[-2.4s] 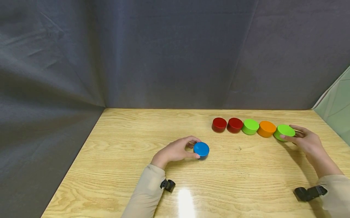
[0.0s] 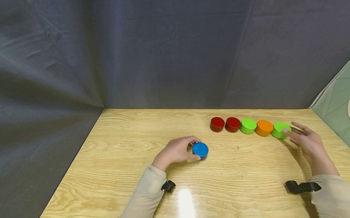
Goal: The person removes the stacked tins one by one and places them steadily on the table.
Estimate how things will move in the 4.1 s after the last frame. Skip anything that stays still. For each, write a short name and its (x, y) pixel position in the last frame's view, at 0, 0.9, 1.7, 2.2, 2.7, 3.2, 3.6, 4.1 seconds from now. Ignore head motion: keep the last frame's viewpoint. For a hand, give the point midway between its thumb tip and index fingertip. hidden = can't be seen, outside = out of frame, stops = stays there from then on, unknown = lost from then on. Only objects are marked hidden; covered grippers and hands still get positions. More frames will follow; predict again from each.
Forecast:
blue round tin: (200, 151) (200, 146) (201, 140) (201, 137) (202, 133) (205, 128) (204, 126) (205, 124)
left hand: (205, 151) (204, 146) (205, 139) (205, 136) (207, 132) (209, 127) (208, 125) (209, 123)
right hand: (290, 124) (291, 120) (278, 119) (273, 120) (272, 118) (273, 117) (272, 117) (267, 119)

